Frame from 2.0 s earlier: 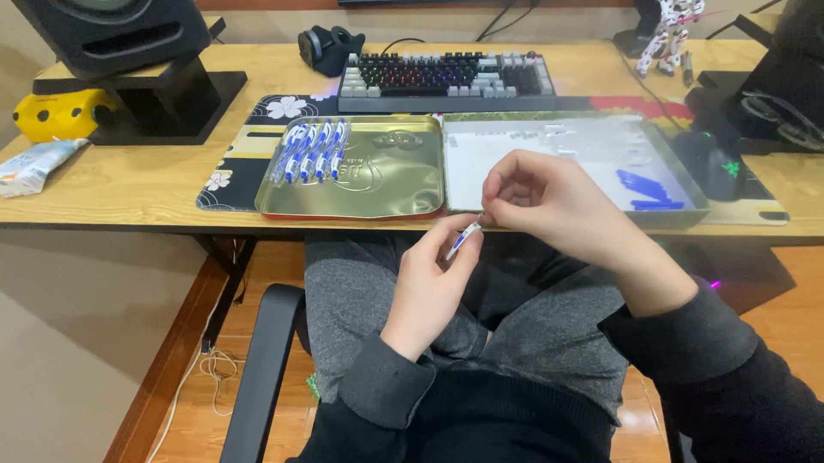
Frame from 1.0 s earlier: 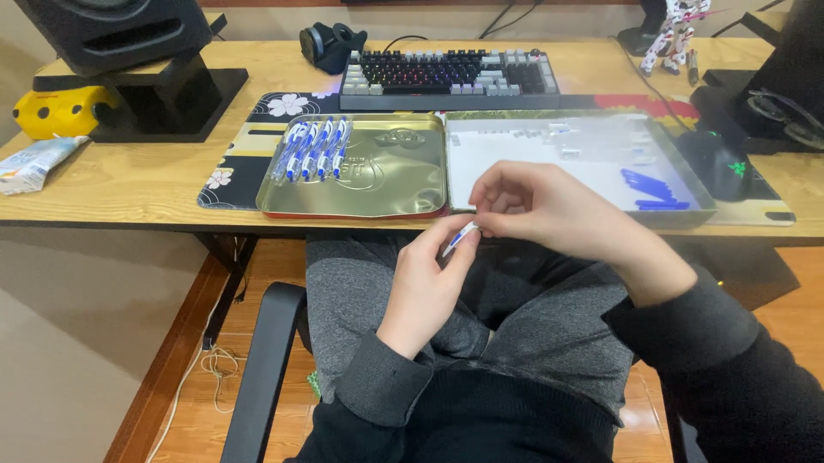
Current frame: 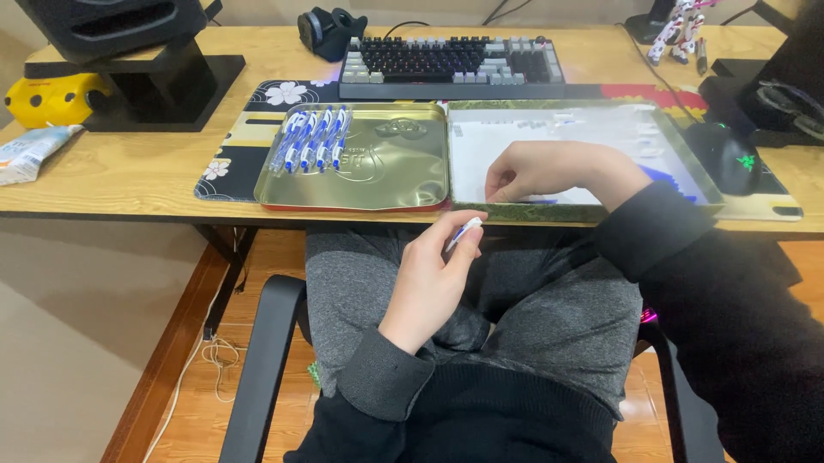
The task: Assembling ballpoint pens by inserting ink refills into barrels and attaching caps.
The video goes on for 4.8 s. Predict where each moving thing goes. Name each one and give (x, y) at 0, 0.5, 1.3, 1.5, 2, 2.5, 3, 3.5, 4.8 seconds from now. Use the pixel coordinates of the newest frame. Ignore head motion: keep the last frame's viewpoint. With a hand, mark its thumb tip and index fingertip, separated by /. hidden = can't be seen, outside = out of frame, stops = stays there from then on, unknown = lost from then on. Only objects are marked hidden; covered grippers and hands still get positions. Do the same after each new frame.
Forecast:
clear pen barrel with white and blue clip: (462, 234) (466, 237) (452, 242) (465, 249) (475, 251) (479, 254) (484, 259) (477, 255) (498, 277)
thin blue ink refill: hidden hidden (505, 234) (508, 240) (491, 244) hidden hidden hidden hidden
blue pen plunger cap: hidden hidden hidden hidden hidden hidden hidden (600, 182) (549, 256)
left hand: (475, 230)/(481, 215) (479, 234)/(484, 218) (481, 230)/(480, 226) (494, 239)/(494, 231) (491, 253)/(488, 240) (500, 253)/(504, 251) (507, 259)/(510, 256) (504, 249)/(512, 243) (531, 267)/(536, 257)
right hand: (485, 203)/(491, 203) (489, 202)/(493, 202) (531, 232)/(520, 236) (530, 239)/(518, 242) (500, 241)/(488, 237) (639, 164)/(661, 195) (656, 171)/(667, 192) (614, 157)/(612, 164) (572, 242)/(571, 235)

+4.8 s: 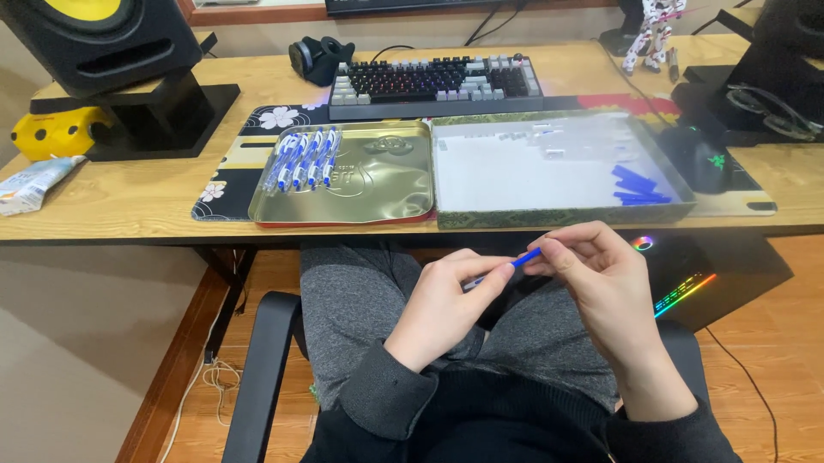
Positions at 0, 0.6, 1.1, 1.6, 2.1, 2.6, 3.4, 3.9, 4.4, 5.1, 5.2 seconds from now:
clear pen barrel with white and blue clip: (479, 279) (490, 269) (501, 274) (504, 284) (507, 295) (445, 225) (388, 162) (381, 147) hidden hidden hidden
blue pen plunger cap: (527, 257) (512, 259) (515, 264) (527, 275) (539, 286) (468, 221) (400, 157) hidden hidden hidden hidden
left hand: (508, 267)/(515, 258) (505, 267)/(505, 256) (517, 275)/(516, 269) (485, 255)/(499, 282) (528, 290)/(534, 282) (540, 295)/(548, 291) (381, 165)/(387, 153) (379, 156)/(381, 158) (339, 143)/(341, 155) (356, 139)/(356, 131) (385, 136)/(390, 120)
right hand: (547, 243)/(546, 236) (522, 258)/(526, 246) (560, 240)/(535, 250) (560, 236)/(531, 241) (548, 246)/(525, 235) (547, 277)/(539, 203) (579, 239)/(590, 195) (564, 246)/(574, 203) (573, 140)/(563, 123) (550, 162)/(544, 150) (544, 155)/(546, 149)

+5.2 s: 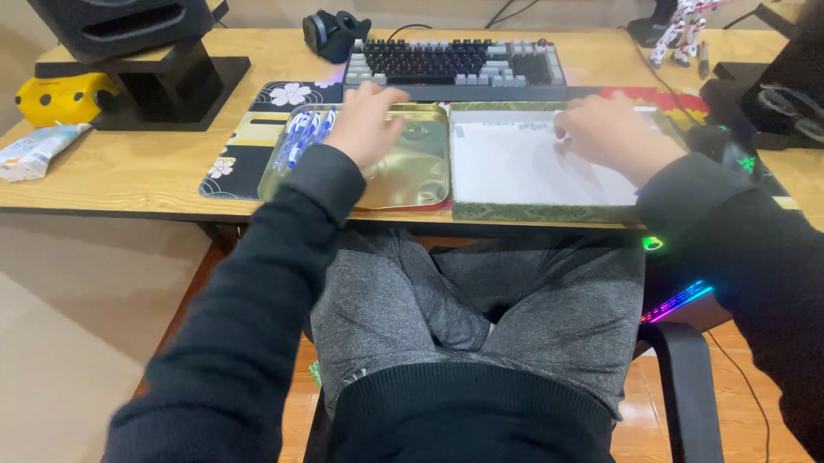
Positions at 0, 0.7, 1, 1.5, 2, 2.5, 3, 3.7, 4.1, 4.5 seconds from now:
clear pen barrel with white and blue clip: hidden (513, 114) (425, 186) (483, 232) (475, 226) (495, 229) (494, 230) (486, 223) (494, 228) (497, 239)
left hand: (399, 117)/(405, 100) (483, 82)/(512, 110) (411, 123)/(414, 114) (481, 221)/(509, 212) (474, 221)/(502, 210) (494, 230)/(521, 224) (494, 232)/(521, 228) (485, 226)/(513, 220) (495, 231)/(519, 227) (498, 240)/(501, 226)
right hand: (562, 145)/(564, 139) (506, 136)/(512, 128) (467, 212)/(460, 179) (470, 196)/(464, 191) (466, 196)/(466, 197) (463, 199)/(459, 200) (465, 150)/(461, 149) (474, 141)/(467, 137) (500, 150)/(500, 152) (523, 154)/(514, 142)

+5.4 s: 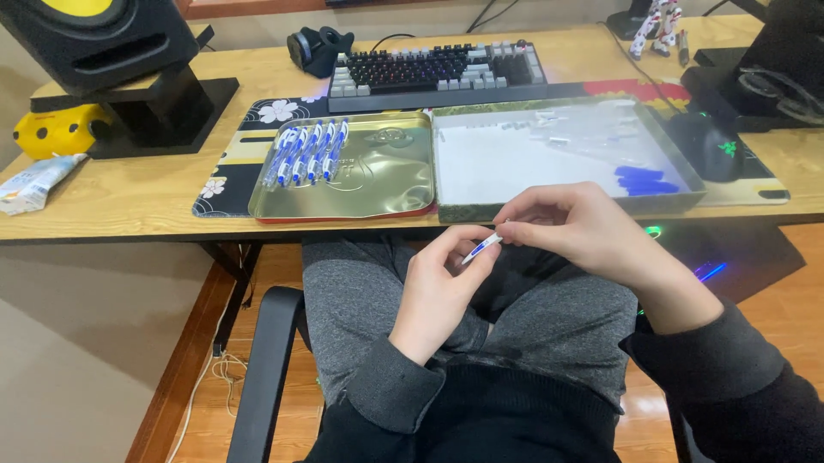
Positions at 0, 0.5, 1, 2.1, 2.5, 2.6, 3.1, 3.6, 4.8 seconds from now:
clear pen barrel with white and blue clip: (479, 250) (468, 235) (462, 236) (487, 251) (484, 248) (483, 249) (441, 231) (431, 239) (447, 249)
thin blue ink refill: hidden hidden hidden hidden hidden hidden (482, 154) (522, 190) hidden
left hand: (494, 247)/(488, 232) (479, 236)/(479, 236) (473, 236)/(476, 236) (498, 252)/(498, 242) (494, 252)/(495, 239) (492, 251)/(493, 237) (447, 232)/(453, 208) (449, 225)/(455, 219) (470, 238)/(458, 215)
right hand: (503, 232)/(491, 220) (575, 162)/(574, 163) (622, 191)/(630, 205) (483, 202)/(481, 200) (478, 201)/(482, 208) (477, 198)/(481, 205) (510, 154)/(495, 167) (554, 179)/(490, 197) (510, 146)/(514, 157)

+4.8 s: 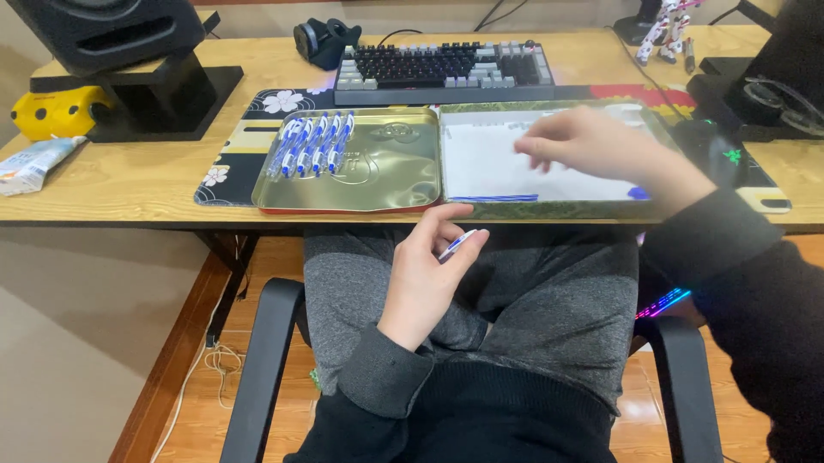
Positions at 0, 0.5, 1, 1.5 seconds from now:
clear pen barrel with white and blue clip: (455, 246) (465, 251) (473, 257) (479, 261)
left hand: (479, 235)/(466, 212) (491, 245)/(487, 231) (501, 252)/(506, 247) (508, 253)/(513, 249)
right hand: (521, 145)/(523, 157) (642, 193)/(645, 208) (626, 165)/(625, 180) (556, 209)/(550, 200)

